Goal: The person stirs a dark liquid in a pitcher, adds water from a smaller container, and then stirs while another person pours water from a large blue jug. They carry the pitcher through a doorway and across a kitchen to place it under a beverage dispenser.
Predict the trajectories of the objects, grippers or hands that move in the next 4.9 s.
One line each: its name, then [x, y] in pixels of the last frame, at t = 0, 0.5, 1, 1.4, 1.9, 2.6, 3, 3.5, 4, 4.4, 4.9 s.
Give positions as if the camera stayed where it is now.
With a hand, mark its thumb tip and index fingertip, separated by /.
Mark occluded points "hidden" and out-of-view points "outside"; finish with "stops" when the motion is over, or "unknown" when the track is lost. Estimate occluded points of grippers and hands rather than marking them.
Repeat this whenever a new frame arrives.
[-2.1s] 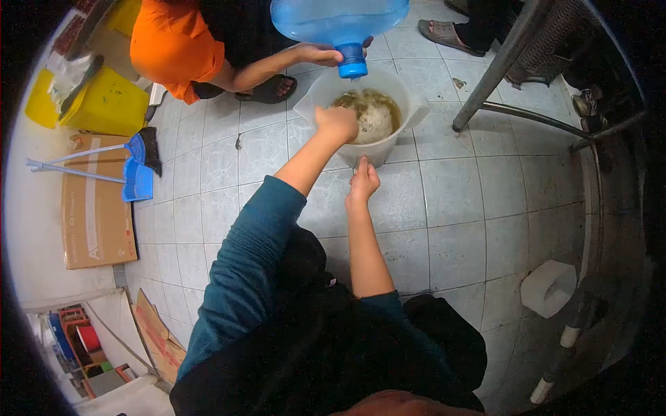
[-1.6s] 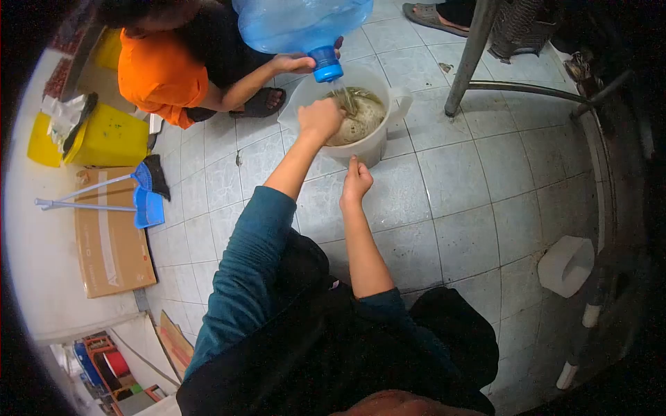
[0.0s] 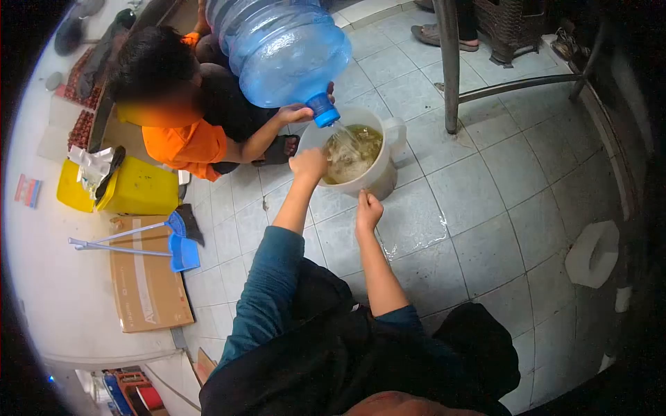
long twisted metal bar spoon: [333, 161] [338, 160] [344, 159] [345, 158] [347, 158] hidden hidden hidden hidden hidden hidden
left hand: [329, 160]/[320, 159] [335, 168]/[327, 168] [340, 161]/[334, 166] [339, 168]/[332, 167] [339, 163]/[336, 162] [326, 179]/[322, 177] stops

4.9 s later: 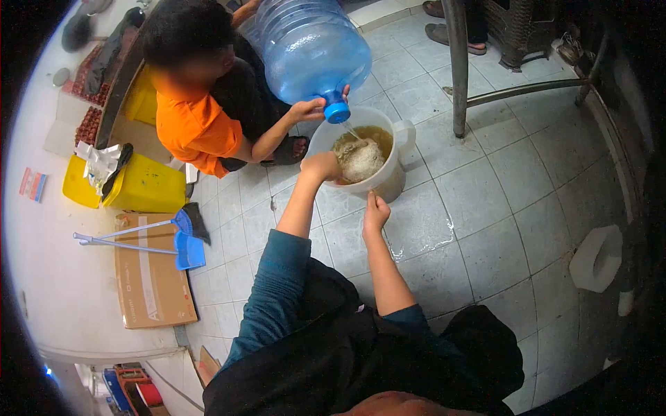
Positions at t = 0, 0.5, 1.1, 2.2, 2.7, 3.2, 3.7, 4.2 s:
long twisted metal bar spoon: hidden hidden [360, 155] [361, 152] [341, 155] [318, 159] [322, 168] [309, 167]
left hand: [335, 180]/[334, 173] [325, 173]/[323, 166] [355, 155]/[350, 155] [348, 147]/[348, 148] [332, 162]/[330, 164] [283, 183]/[289, 195] [297, 189]/[300, 200] [256, 205]/[264, 221]
right hand: [371, 193]/[372, 208] [371, 192]/[369, 206] [372, 192]/[371, 208] [379, 191]/[383, 207] [415, 172]/[403, 184] [455, 164]/[439, 171] [459, 158]/[430, 134] [439, 133]/[396, 106]

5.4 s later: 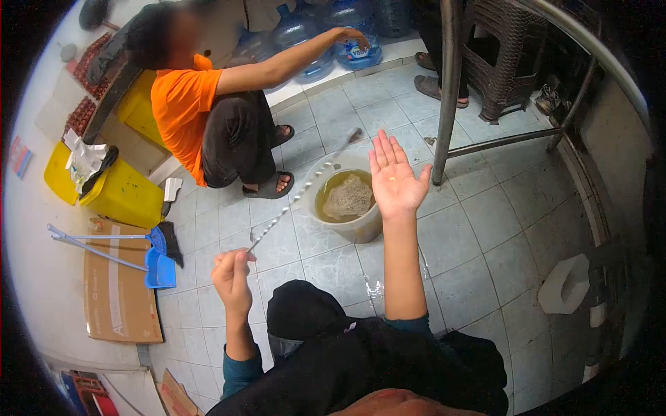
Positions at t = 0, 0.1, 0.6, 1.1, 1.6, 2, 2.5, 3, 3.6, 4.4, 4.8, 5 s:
long twisted metal bar spoon: [297, 197] [282, 185] [324, 210] [303, 207] [294, 214] [295, 217] [293, 218] [295, 217] [295, 222] [292, 222] [292, 241] [305, 239]
left hand: [248, 254]/[253, 260] [236, 251]/[251, 259] [285, 254]/[297, 262] [272, 252]/[285, 260] [260, 255]/[271, 265] [258, 254]/[269, 263] [262, 254]/[273, 265] [263, 255]/[274, 264] [262, 254]/[274, 265] [265, 262]/[279, 275] [281, 283]/[283, 291] [284, 282]/[285, 291]
right hand: [433, 162]/[391, 136] [434, 166]/[387, 144] [416, 257]/[245, 303] [575, 318]/[595, 256] [563, 369]/[576, 356] [554, 366]/[584, 349] [558, 353]/[594, 324] [556, 352]/[598, 314] [550, 352]/[590, 318] [554, 322]/[564, 310] [558, 307]/[566, 299] [561, 298]/[568, 288]

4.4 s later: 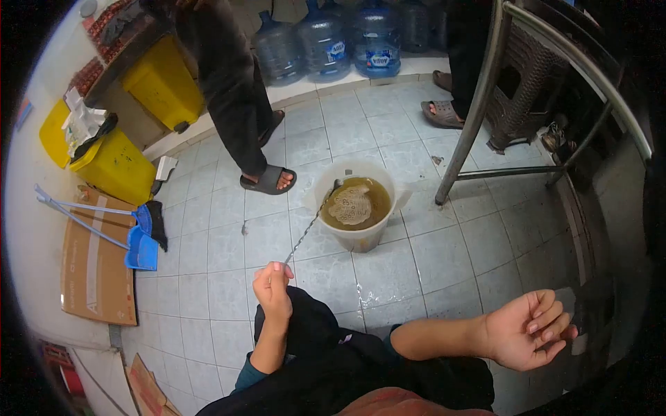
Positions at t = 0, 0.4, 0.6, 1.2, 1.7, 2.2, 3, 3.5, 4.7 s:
translucent plastic pitcher: [356, 203] [356, 203] [356, 203] [356, 203] [356, 203] [353, 213] [347, 222] [351, 231] hidden
long twisted metal bar spoon: [311, 225] [308, 244] [325, 246] [316, 243] [280, 210] [253, 208] [334, 162] [349, 159] hidden
left hand: [277, 265]/[289, 279] [290, 288]/[289, 296] [294, 288]/[292, 297] [278, 277]/[280, 291] [238, 265]/[255, 274] [222, 266]/[236, 276] [291, 194]/[302, 208] [278, 190]/[282, 213] unknown
right hand: [564, 339]/[572, 330] [566, 328]/[573, 321] [568, 320]/[574, 312] [575, 298]/[581, 284] [438, 155]/[431, 152] [397, 213]/[402, 225] [394, 244]/[393, 256] [427, 268]/[416, 287] unknown

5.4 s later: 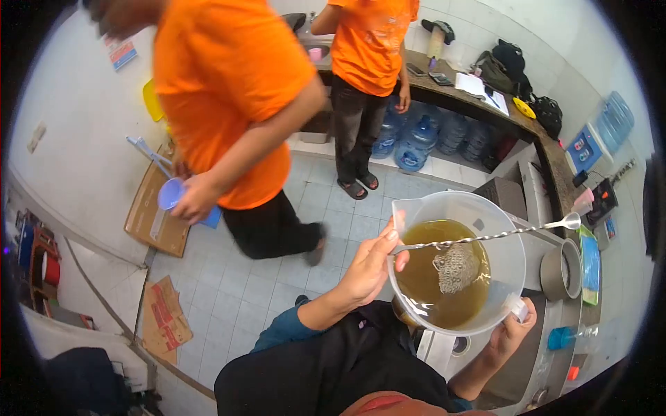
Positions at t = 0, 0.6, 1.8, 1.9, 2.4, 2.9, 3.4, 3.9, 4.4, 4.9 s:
translucent plastic pitcher: [455, 262] [536, 281] [551, 298] [557, 297] [556, 285] [558, 266] [548, 255] outside [87, 398] hidden
long twisted metal bar spoon: [481, 239] [509, 227] [523, 256] [538, 228] [499, 227] [493, 231] [493, 231] hidden hidden hidden
left hand: [396, 235]/[409, 217] [426, 206]/[442, 205] [461, 227]/[462, 253] [464, 204]/[465, 232] [484, 207]/[478, 219] [457, 222]/[491, 224] [419, 223]/[473, 224] [127, 378]/[146, 346] unknown
right hand: [507, 306]/[517, 307] [503, 311]/[522, 307] [493, 338]/[490, 350] [492, 339]/[490, 352] [499, 340]/[496, 350] [496, 341]/[493, 351] [486, 334]/[493, 346] [345, 367]/[366, 359] [115, 361]/[115, 352] [58, 315]/[60, 306]

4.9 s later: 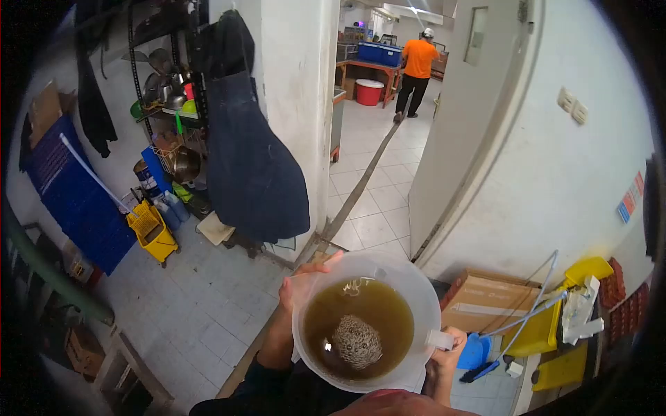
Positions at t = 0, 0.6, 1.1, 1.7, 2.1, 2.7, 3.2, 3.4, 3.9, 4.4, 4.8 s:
translucent plastic pitcher: [366, 321] [396, 125] [398, 86] [401, 67] [406, 63] [417, 62] [422, 60] stops
left hand: [280, 276]/[326, 270] [360, 104]/[378, 109] [375, 74]/[386, 76] [385, 59]/[392, 62] [395, 55]/[400, 58] [408, 56]/[412, 58] [414, 55]/[417, 57] [415, 55]/[418, 57] stops
right hand: [424, 348]/[441, 348] [428, 142]/[436, 149] [419, 96]/[425, 101] [414, 72]/[417, 76] [416, 68]/[419, 70] [426, 66]/[428, 67] [429, 63]/[431, 64] stops

